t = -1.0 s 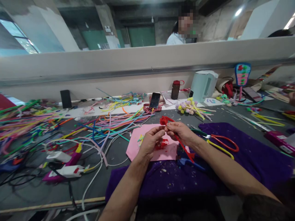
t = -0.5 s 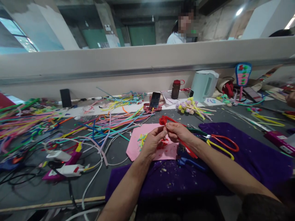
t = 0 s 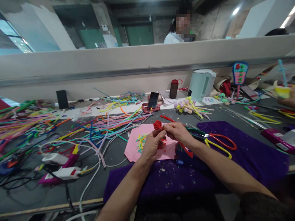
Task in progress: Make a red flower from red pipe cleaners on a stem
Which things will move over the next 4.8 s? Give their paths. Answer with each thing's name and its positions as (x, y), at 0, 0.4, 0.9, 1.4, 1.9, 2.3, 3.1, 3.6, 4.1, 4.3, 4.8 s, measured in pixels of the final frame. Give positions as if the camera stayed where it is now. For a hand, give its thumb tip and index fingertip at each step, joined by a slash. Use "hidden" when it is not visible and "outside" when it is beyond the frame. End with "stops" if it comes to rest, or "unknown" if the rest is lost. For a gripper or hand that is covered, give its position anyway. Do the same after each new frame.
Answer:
red pipe cleaner flower on a stem: (158, 125) (156, 126) (133, 121) (133, 121) (141, 119) (148, 122) (151, 123) (153, 124) (152, 123) (153, 121) (155, 123)
left hand: (165, 132)/(165, 130) (163, 131)/(162, 129) (140, 123)/(139, 123) (142, 124)/(142, 124) (146, 127)/(146, 124) (149, 130)/(149, 128) (149, 130)/(152, 127) (153, 130)/(154, 129) (151, 129)/(154, 128) (151, 129)/(155, 129) (154, 131)/(157, 135)
right hand: (165, 126)/(169, 135) (163, 128)/(164, 137) (170, 121)/(175, 127) (169, 122)/(172, 126) (158, 128)/(158, 126) (144, 131)/(144, 117) (152, 131)/(149, 115) (154, 129)/(150, 122) (160, 126)/(159, 112) (166, 122)/(164, 116) (156, 131)/(154, 117)

